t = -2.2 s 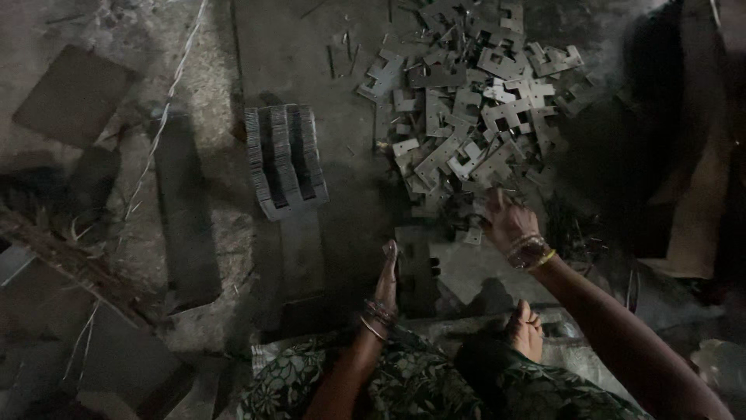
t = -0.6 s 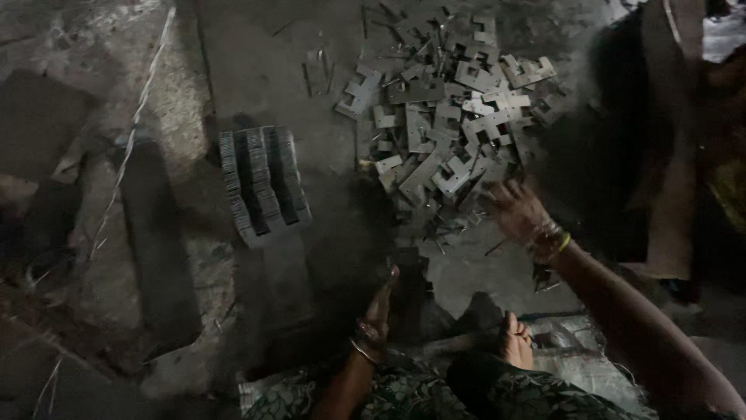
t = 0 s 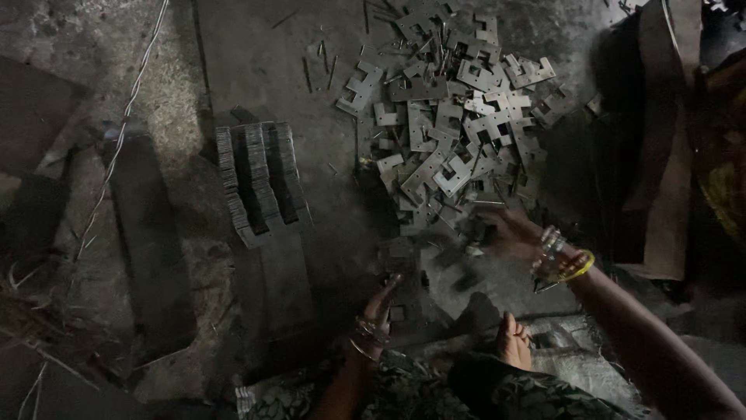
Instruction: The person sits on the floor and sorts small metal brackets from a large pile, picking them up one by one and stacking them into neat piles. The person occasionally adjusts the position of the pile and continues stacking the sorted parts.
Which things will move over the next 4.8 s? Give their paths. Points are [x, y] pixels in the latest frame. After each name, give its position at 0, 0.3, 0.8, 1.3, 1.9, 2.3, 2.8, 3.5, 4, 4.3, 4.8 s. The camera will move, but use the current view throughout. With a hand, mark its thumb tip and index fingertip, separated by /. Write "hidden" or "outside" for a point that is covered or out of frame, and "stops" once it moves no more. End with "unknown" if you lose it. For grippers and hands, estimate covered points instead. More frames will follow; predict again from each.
left hand: [388, 285]/[405, 264] [386, 282]/[400, 270] [386, 274]/[399, 263] [375, 280]/[389, 271] [373, 277]/[378, 266] [385, 279]/[399, 259] [378, 286]/[399, 269] [371, 281]/[391, 265] [375, 271]/[388, 256] [350, 315]/[377, 276] [364, 270]/[387, 256]
right hand: [490, 229]/[476, 214] [468, 188]/[453, 169] [468, 238]/[458, 229] [480, 189]/[469, 175] [488, 236]/[508, 229] [485, 252]/[476, 223] [481, 207]/[495, 187] [469, 208]/[457, 183] [476, 209]/[467, 186] [443, 198]/[428, 171] [455, 237]/[444, 210]

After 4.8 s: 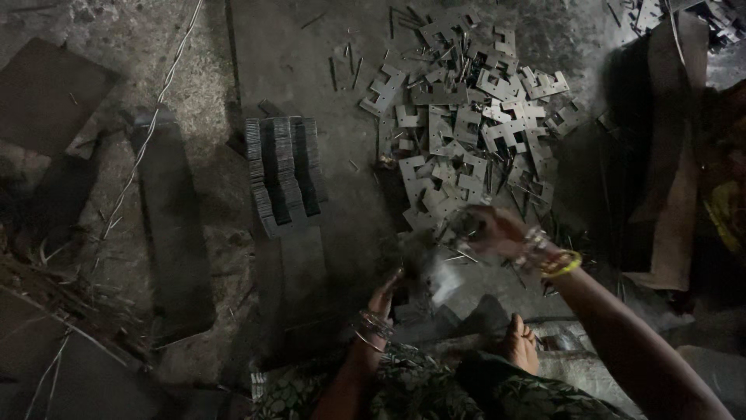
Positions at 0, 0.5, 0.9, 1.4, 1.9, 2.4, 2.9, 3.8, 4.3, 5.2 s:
left hand: [376, 268]/[399, 255] [379, 269]/[392, 248] [387, 262]/[402, 257] [390, 266]/[413, 269] [404, 274]/[411, 273] [387, 291]/[406, 270] [392, 276]/[408, 269] [384, 262]/[403, 261] [388, 264]/[408, 265] [391, 272]/[408, 261]
right hand: [467, 240]/[457, 213] [467, 246]/[446, 227] [469, 251]/[454, 238] [459, 217]/[493, 194] [459, 213]/[498, 189] [487, 216]/[489, 208] [472, 182]/[493, 169] [472, 243]/[471, 207] [487, 241]/[481, 216] [476, 244]/[477, 232]

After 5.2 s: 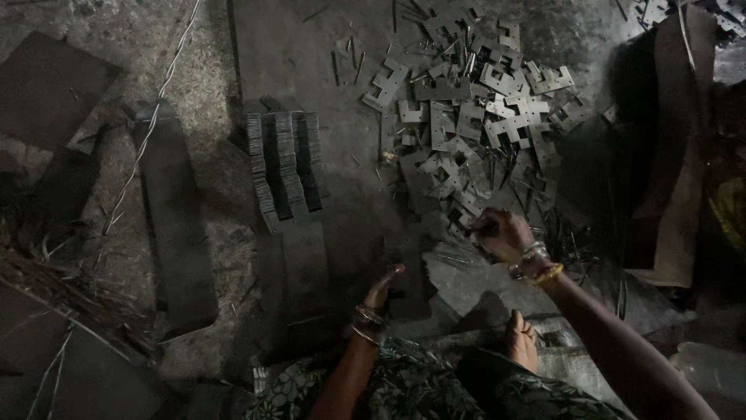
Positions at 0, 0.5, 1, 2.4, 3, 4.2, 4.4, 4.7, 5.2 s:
stack of E-shaped metal plates: [408, 283] [400, 275] [404, 277] [427, 277] [415, 276] [402, 267] [341, 254] [290, 251] [302, 219]
left hand: [392, 267]/[409, 256] [381, 264]/[394, 256] [387, 263]/[398, 256] [429, 277]/[424, 256] [383, 259]/[383, 236] [378, 287]/[387, 240] [322, 284]/[323, 232] [273, 255]/[258, 227] [279, 249]/[259, 207]
right hand: [477, 239]/[478, 227] [449, 278]/[439, 250] [475, 257]/[479, 253] [433, 290]/[434, 248] [429, 290]/[432, 247] [408, 285]/[403, 255] [363, 274]/[349, 237] [316, 259]/[300, 226] [302, 233]/[315, 174]

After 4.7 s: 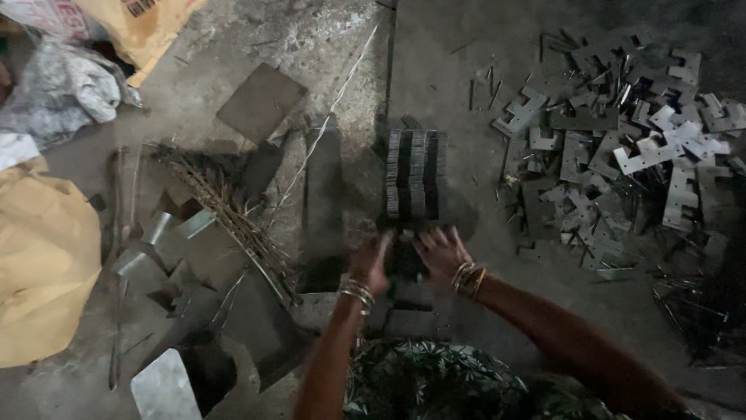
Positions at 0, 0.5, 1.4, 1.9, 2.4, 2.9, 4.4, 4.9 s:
stack of E-shaped metal plates: [403, 254] [419, 228] hidden hidden hidden hidden hidden hidden
dark magnet lump: hidden hidden hidden [676, 310] [695, 332] [715, 354] [589, 323] [622, 292]
left hand: [388, 255]/[380, 228] [394, 251]/[384, 211] [453, 289]/[432, 260] [444, 288]/[428, 263] [455, 293]/[441, 266] [455, 297]/[445, 271] [459, 303]/[454, 284] [455, 301]/[449, 284]
right hand: [424, 267]/[415, 234] [417, 240]/[440, 190] [717, 372]/outside [674, 335]/[712, 313] outside [704, 352]/[736, 355] [610, 330]/[617, 322] [626, 293]/[642, 284]

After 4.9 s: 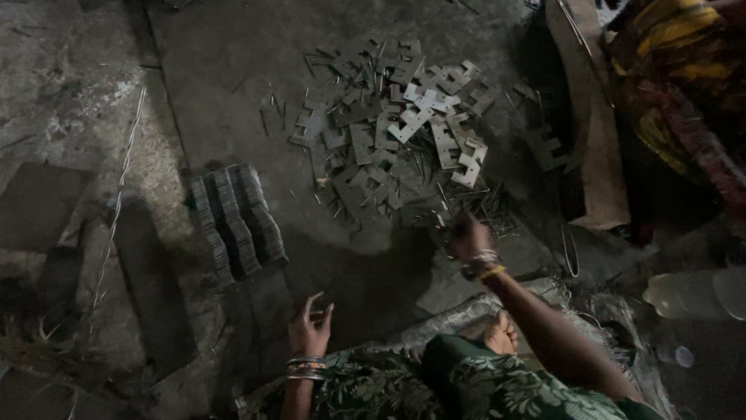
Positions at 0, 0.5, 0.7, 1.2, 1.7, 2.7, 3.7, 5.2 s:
small bunch of E-shaped metal plates: hidden hidden hidden hidden hidden [367, 299] [379, 308] [380, 292]
dark E-shaped metal plate: [545, 148] [545, 148] [545, 148] [545, 148] [545, 148] [528, 150] hidden hidden
dark magnet lump: [449, 231] [506, 211] [504, 204] hidden hidden hidden hidden [508, 261]
left hand: [331, 306]/[321, 294] [334, 308]/[325, 296] [334, 306]/[327, 295] [326, 310]/[325, 306] [333, 306]/[332, 303] [350, 317]/[350, 287] [369, 300]/[369, 287] [362, 280]/[379, 273]
right hand: [451, 231]/[458, 219] [500, 227]/[516, 208] [500, 217]/[518, 194] [468, 167]/[494, 158] [482, 140]/[490, 143] [515, 173]/[534, 157] [587, 152]/[605, 144] [504, 271]/[498, 251]

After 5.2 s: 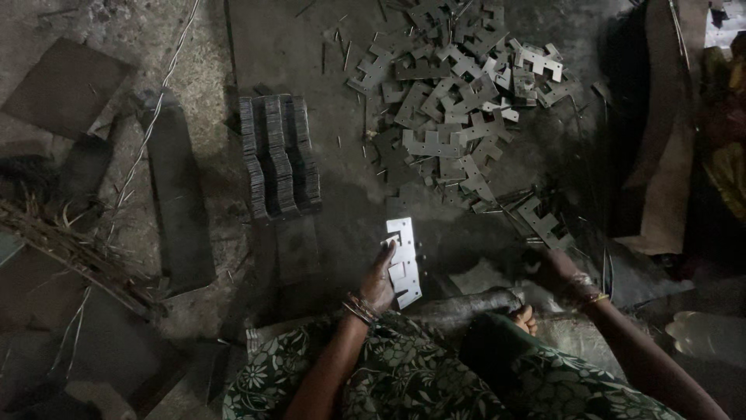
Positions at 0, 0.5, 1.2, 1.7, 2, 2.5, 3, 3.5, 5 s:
small bunch of E-shaped metal plates: [403, 261] [410, 262] [405, 251] [393, 266] [391, 267] [372, 248] [328, 195] [353, 176] [393, 189]
dark magnet lump: [532, 261] [475, 232] hidden hidden hidden hidden hidden hidden hidden
left hand: [389, 246]/[405, 243] [400, 245]/[411, 240] [412, 255]/[414, 242] [382, 282]/[390, 246] [378, 276]/[387, 245] [369, 240]/[363, 224] [336, 171]/[333, 162] [322, 157]/[333, 148] [365, 155]/[402, 161]
right hand: [525, 271]/[524, 250] [466, 248]/[465, 223] [422, 293]/[417, 267] [539, 242]/[550, 232] [579, 257]/[592, 250] [546, 245]/[558, 234] [536, 207]/[540, 191] [524, 182]/[515, 167] [441, 178]/[454, 167]

